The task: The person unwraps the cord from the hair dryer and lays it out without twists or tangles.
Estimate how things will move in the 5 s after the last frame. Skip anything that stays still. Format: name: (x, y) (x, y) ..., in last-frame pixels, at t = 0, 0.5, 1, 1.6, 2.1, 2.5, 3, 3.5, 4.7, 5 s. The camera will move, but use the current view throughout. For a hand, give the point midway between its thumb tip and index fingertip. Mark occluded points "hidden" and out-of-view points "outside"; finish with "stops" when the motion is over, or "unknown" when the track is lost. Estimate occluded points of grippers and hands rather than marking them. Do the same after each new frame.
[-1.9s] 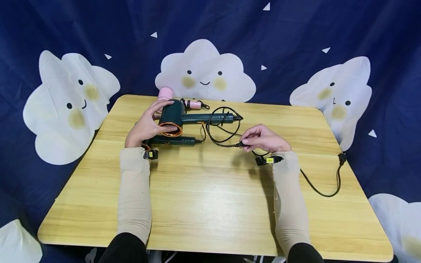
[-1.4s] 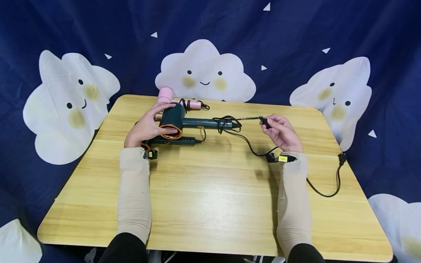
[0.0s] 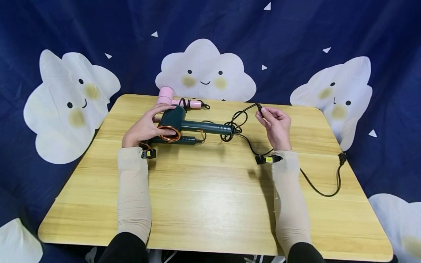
dark green hair dryer with black cord: (184, 125) (180, 123) (174, 120) (176, 120) (176, 118) (177, 115) (178, 113) (179, 112) (183, 121) (185, 125)
left hand: (173, 119) (168, 118) (162, 116) (164, 116) (164, 114) (164, 111) (164, 109) (165, 108) (170, 116) (172, 119)
right hand: (262, 108) (273, 108) (282, 108) (279, 117) (273, 135) (262, 137) (254, 126) (246, 127) (248, 115) (250, 111)

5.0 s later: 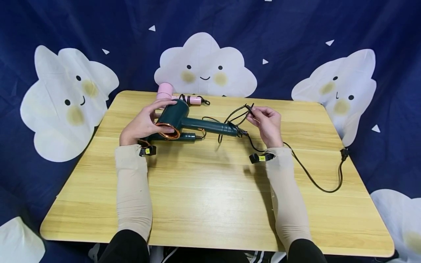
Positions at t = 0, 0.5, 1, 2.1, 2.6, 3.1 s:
dark green hair dryer with black cord: (184, 122) (186, 125) (186, 126) (182, 122) (176, 115) (173, 111)
left hand: (172, 117) (174, 119) (175, 119) (171, 117) (163, 110) (161, 107)
right hand: (251, 108) (255, 104) (259, 100) (272, 96) (278, 95) unknown

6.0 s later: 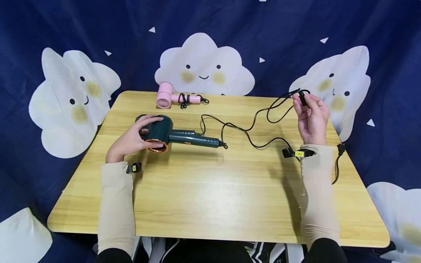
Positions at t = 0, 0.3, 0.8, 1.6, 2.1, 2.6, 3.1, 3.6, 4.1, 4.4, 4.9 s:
dark green hair dryer with black cord: (171, 137) (164, 146) (164, 145) (157, 151) (151, 145) (153, 143) (151, 142) (153, 143) (154, 142) (170, 140) (170, 140)
dark green hair dryer with black cord: (175, 131) (175, 131) (165, 134) (157, 129) (155, 124) (156, 122) (156, 121) (159, 118) stops
left hand: (160, 132) (152, 139) (150, 143) (140, 151) (132, 146) (131, 143) (130, 142) (130, 140) (131, 140) (135, 132) (152, 105)
right hand: (306, 95) (310, 105) (310, 108) (307, 126) (322, 138) (327, 145) (328, 147) (330, 149) (329, 148) (314, 132) (253, 107)

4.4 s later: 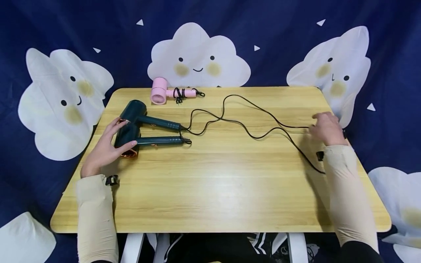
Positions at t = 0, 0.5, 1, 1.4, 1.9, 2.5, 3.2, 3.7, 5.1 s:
pink hair dryer with black cord: (169, 93) (169, 93) (169, 93) (169, 93) (170, 94) (174, 97) (182, 99) (184, 97) (200, 109)
left hand: (129, 131) (145, 102) (149, 88) (150, 88) (152, 90) (157, 92) (167, 95) (168, 93) (185, 103)
right hand: (312, 121) (248, 99) (213, 94) (208, 92) (204, 89) (204, 92) (206, 97) (209, 91) (227, 104)

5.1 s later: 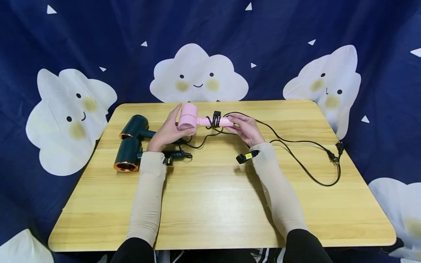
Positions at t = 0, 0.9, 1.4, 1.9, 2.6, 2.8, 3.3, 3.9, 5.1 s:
pink hair dryer with black cord: (200, 121) (197, 128) (197, 129) (200, 131) (208, 137) (208, 138) (208, 138) (208, 137) (199, 128)
left hand: (186, 116) (189, 127) (190, 129) (193, 131) (203, 136) (204, 137) (204, 138) (203, 137) (193, 129)
right hand: (226, 117) (223, 121) (224, 124) (229, 122) (228, 126) (227, 127) (227, 126) (227, 122) (222, 123)

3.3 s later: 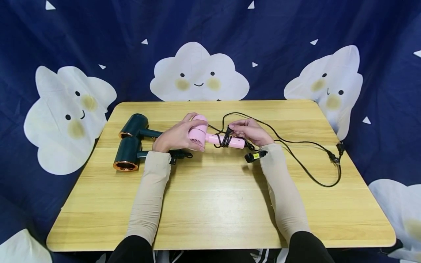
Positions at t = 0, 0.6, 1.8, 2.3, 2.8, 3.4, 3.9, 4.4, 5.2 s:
pink hair dryer with black cord: (209, 138) (209, 137) (200, 128) (195, 126) (194, 124) (192, 125) (192, 125) (196, 127) (200, 129)
left hand: (205, 137) (204, 137) (194, 128) (190, 126) (187, 125) (186, 125) (185, 124) (189, 127) (193, 129)
right hand: (228, 126) (228, 122) (223, 123) (221, 127) (218, 138) (219, 142) (218, 143) (221, 140) (229, 128)

